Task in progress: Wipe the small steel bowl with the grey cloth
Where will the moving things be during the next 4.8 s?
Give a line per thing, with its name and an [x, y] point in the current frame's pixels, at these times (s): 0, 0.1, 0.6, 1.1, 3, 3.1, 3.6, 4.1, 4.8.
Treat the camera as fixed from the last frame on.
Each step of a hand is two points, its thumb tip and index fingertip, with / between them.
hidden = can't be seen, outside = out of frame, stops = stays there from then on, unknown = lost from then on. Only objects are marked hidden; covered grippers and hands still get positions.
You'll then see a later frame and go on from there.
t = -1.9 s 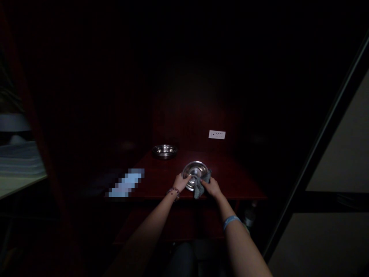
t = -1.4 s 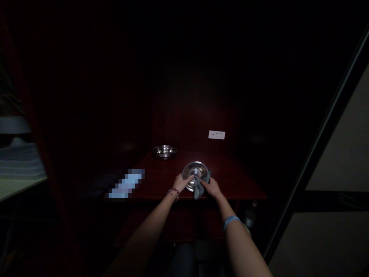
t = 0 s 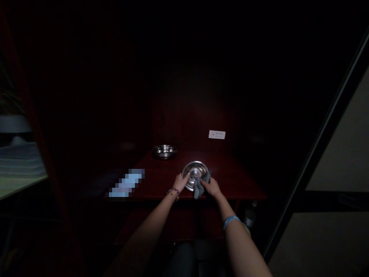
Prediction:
small steel bowl: [195, 175] [196, 176] [196, 175] [196, 175] [200, 170] stops
left hand: [190, 175]/[191, 174] [192, 176]/[191, 173] [192, 176]/[191, 174] [193, 177]/[192, 174] [196, 177]/[195, 174] [195, 177]/[195, 177] [193, 172]/[193, 173] [197, 179]/[194, 186] [191, 173]/[192, 177]
right hand: [201, 181]/[202, 179] [201, 181]/[202, 179] [201, 181]/[202, 180] [201, 181]/[202, 179] [206, 175]/[205, 178] stops

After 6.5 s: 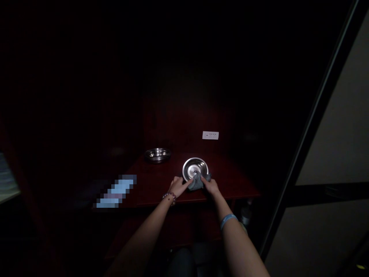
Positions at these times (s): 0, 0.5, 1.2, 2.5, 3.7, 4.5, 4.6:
small steel bowl: [195, 171] [192, 169] [189, 174] [194, 176] [191, 176] [186, 171] [186, 172]
grey cloth: [197, 182] [201, 174] [208, 162] [190, 178] [215, 168] [204, 170] [204, 171]
left hand: [191, 181]/[187, 181] [186, 176]/[185, 169] [182, 175]/[184, 174] [185, 174]/[188, 174] [183, 172]/[185, 170] [177, 169]/[181, 168] [177, 169]/[181, 168]

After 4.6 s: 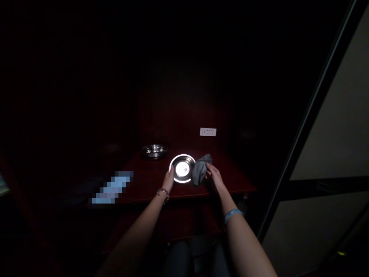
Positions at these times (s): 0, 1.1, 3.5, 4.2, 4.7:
small steel bowl: [182, 168] [185, 170] [189, 172] [191, 169] [188, 172]
grey cloth: [201, 167] [201, 172] [194, 179] stops

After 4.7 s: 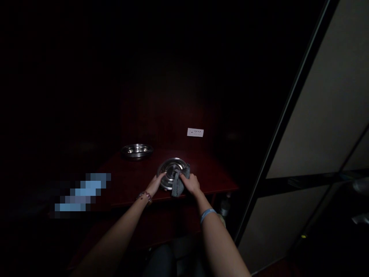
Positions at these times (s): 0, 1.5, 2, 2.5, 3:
small steel bowl: [173, 174] [174, 170] [178, 166] [176, 167] [173, 169]
left hand: [166, 172]/[168, 172] [165, 170]/[169, 171] [173, 175]/[173, 172] [171, 176]/[172, 175] [164, 168]/[168, 169]

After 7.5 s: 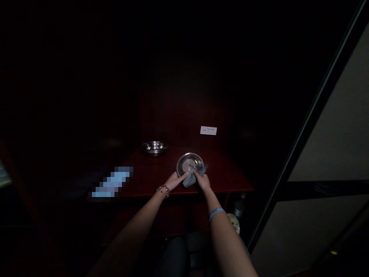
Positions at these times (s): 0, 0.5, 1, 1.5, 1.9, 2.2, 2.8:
left hand: [189, 174]/[189, 168] [182, 173]/[184, 172] [184, 171]/[184, 170] stops

